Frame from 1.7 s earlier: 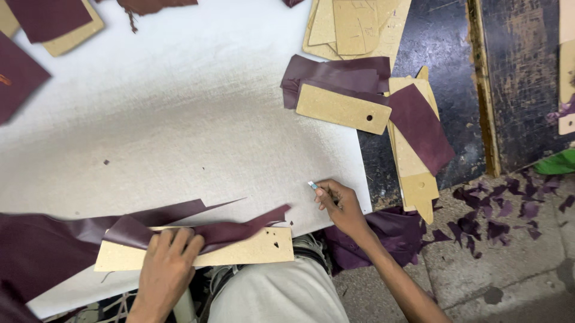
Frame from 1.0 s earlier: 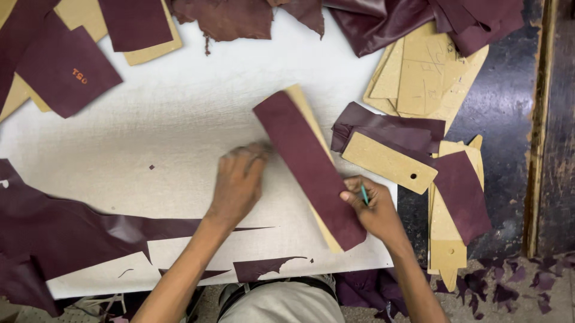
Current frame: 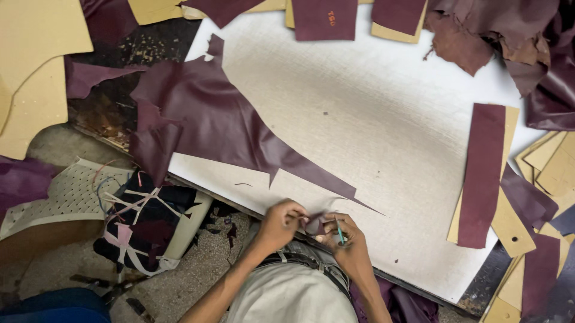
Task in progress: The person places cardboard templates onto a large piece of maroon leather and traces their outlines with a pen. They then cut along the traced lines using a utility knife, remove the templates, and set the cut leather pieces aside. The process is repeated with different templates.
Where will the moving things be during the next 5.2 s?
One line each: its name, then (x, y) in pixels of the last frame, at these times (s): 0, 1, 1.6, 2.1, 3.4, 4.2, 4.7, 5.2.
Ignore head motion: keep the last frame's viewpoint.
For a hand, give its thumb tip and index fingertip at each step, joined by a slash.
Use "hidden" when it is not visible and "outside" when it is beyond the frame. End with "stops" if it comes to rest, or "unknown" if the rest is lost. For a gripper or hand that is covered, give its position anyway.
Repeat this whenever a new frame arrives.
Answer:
teal-handled knife: (341, 233) hidden (385, 217) (456, 261) (451, 273) (445, 273) hidden hidden
large irregular maroon leather piece: (211, 121) (211, 121) (239, 135) (335, 169) (310, 170) (312, 169) (308, 165) (311, 160)
left hand: (301, 220)/(306, 215) (209, 111)/(210, 99) (247, 89)/(241, 80) (316, 204)/(329, 180) (285, 167)/(281, 140) (317, 158)/(322, 130) (293, 131)/(303, 96) (287, 124)/(310, 108)
right hand: (322, 238)/(328, 233) (392, 247)/(412, 255) (372, 216)/(378, 220) (433, 244)/(443, 251) (430, 254)/(431, 260) (431, 254)/(433, 261) unknown

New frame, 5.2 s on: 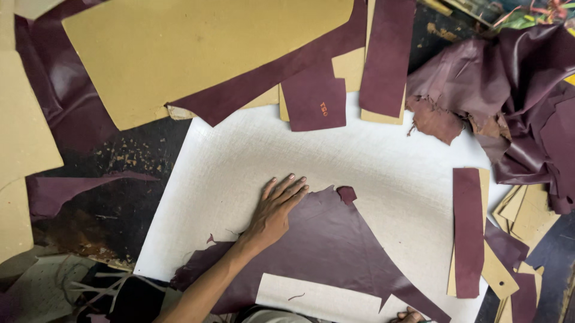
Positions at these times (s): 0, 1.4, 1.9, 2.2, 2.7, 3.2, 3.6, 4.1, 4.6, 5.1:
teal-handled knife: hidden (413, 322) (359, 322) outside outside outside (385, 315) (393, 303) (383, 307) (379, 302)
wide cardboard template with hole: (382, 117) (404, 122) (229, 240) (246, 295) (310, 320) (306, 306) (321, 264) (328, 257) (316, 252) (319, 249)
left hand: (284, 204)/(306, 187) (391, 128)/(391, 146) (319, 296)/(319, 290) outside/(302, 316) (256, 304)/(256, 301) (252, 274)/(256, 279) (256, 254)/(254, 243) (267, 265)/(268, 251) (260, 264)/(262, 256) (258, 259)/(260, 253)
right hand: (421, 312)/(415, 307) (412, 311)/(403, 307) (346, 321)/(341, 298) (335, 319)/(330, 319) outside outside (367, 301)/(371, 294) (375, 286)/(384, 280) (364, 299)/(375, 286) (362, 293)/(372, 285)

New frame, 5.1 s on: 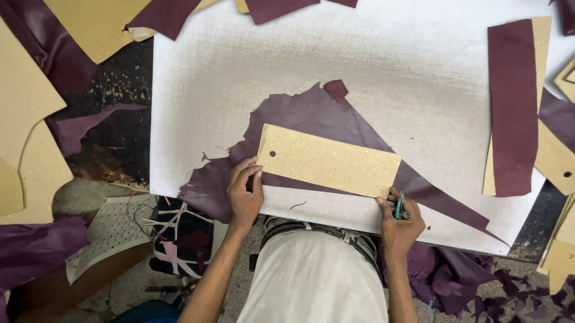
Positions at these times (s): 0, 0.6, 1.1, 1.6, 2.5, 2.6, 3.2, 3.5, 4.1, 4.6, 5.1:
teal-handled knife: (399, 206) (400, 207) (398, 207) (316, 149) (414, 160) (424, 164) (398, 168) (379, 223) (440, 229) (553, 295) (272, 145)
wide cardboard template with hole: (328, 161) (324, 162) (325, 162) (315, 159) (318, 157) (321, 159) (322, 164) (321, 166) (318, 160) (324, 159) (324, 161)
thin pointed leather offcut: hidden hidden hidden hidden hidden hidden (448, 201) (448, 201) (442, 224) hidden hidden
left hand: (260, 173)/(260, 167) (259, 173)/(259, 169) (257, 173)/(259, 170) (327, 178)/(281, 141) (333, 183)/(284, 145) (333, 185)/(284, 144) (319, 191)/(270, 145) (316, 191)/(268, 144) (317, 178)/(268, 131) (315, 172)/(281, 127) (304, 156)/(299, 130)
right hand: (379, 200)/(391, 190) (380, 202)/(388, 194) (381, 203)/(389, 196) (324, 160)/(320, 143) (420, 171)/(409, 150) (437, 177)/(427, 157) (398, 174)/(403, 164) (380, 222)/(384, 211) (423, 235)/(428, 233) (543, 279)/(550, 276) (270, 156)/(273, 146)

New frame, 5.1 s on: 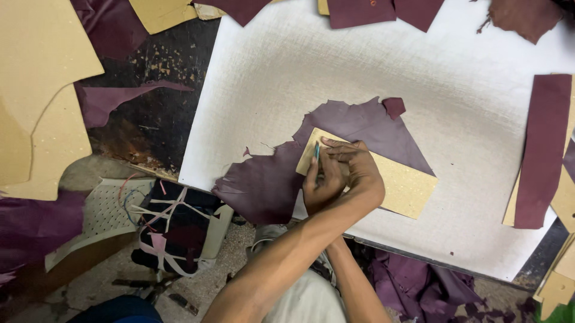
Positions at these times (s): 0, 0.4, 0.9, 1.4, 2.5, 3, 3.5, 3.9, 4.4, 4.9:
teal-handled knife: (317, 151) (317, 140) (303, 188) (312, 181) (418, 194) (425, 203) (432, 212) (438, 221) (443, 232) (427, 234)
wide cardboard template with hole: (370, 175) (379, 177) (368, 175) (370, 174) (363, 158) (279, 99) (83, 31) stops
rectangular maroon leather panel: (418, 13) (418, 13) (418, 13) (418, 13) (418, 13) (418, 13) (418, 13) outside (418, 124) (350, 197)
left hand: (336, 166)/(338, 140) (343, 175)/(349, 149) (343, 174)/(349, 149) (348, 169)/(349, 152) (305, 145)/(290, 139) (215, 131)/(226, 120) (235, 38)/(237, 37) (400, 29)/(421, 6) (401, 177)/(415, 177) (304, 164)/(303, 161)
right hand: (313, 162)/(317, 151) (314, 147)/(317, 142) (297, 201)/(302, 193) (324, 197)/(313, 175) (400, 186)/(403, 177) unknown

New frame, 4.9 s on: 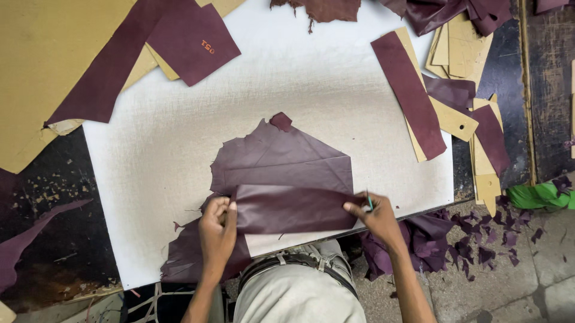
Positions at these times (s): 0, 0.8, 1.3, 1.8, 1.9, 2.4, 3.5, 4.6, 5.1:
teal-handled knife: (369, 203) (341, 169) (430, 185) (516, 46) (496, 81) (338, 175) (267, 188) (330, 157) (438, 154)
large irregular maroon leather piece: (265, 166) (265, 166) (265, 166) (265, 166) (265, 166) (265, 166) (179, 246) (146, 210) (143, 210)
rectangular maroon leather panel: (292, 209) (279, 192) (356, 173) outside outside stops
second rectangular maroon leather panel: (287, 175) (278, 176) (355, 167) outside outside hidden hidden hidden hidden
triangular maroon leather piece: hidden hidden hidden hidden hidden hidden (271, 147) (275, 158) (333, 170)
left hand: (234, 205)/(233, 202) (242, 195)/(220, 177) (311, 146)/(310, 142) unknown
right hand: (344, 207)/(349, 206) (326, 176)/(340, 174) (417, 175)/(422, 172) (512, 34)/(514, 41) (496, 63)/(495, 63) (346, 181)/(341, 171) (274, 188)/(264, 179) (318, 165)/(334, 161) (420, 147)/(428, 160)

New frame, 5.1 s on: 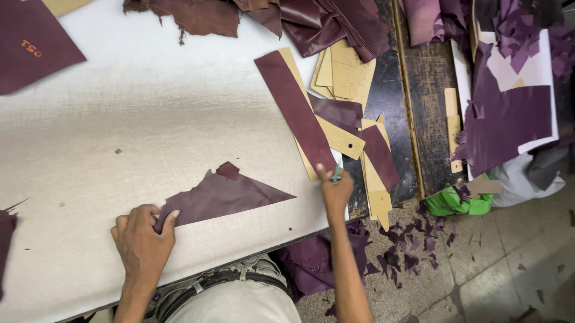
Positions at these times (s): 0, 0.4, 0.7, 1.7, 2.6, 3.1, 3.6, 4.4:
teal-handled knife: (336, 175) (359, 154) (382, 159) (253, 213) (159, 205) (259, 188) (242, 199) hidden
small cardboard template with hole: (340, 138) (339, 138) (354, 128) (183, 214) (187, 210) (181, 212) (185, 213) (203, 214)
triangular maroon leather piece: (220, 196) (203, 202) (199, 206) (192, 191) stops
left hand: (174, 215)/(157, 213) (136, 224)/(133, 235) (197, 227)/(179, 202) (156, 237)/(153, 218) (214, 246)/(199, 220) (215, 240)/(200, 208) (204, 239)/(211, 203) (198, 212)/(227, 199)
right hand: (320, 168)/(327, 180) (349, 144)/(351, 150) (382, 145)/(380, 146) (237, 213)/(243, 201) (179, 212)/(157, 198) (264, 195)/(252, 183) (243, 210)/(243, 200) (150, 238)/(148, 227)

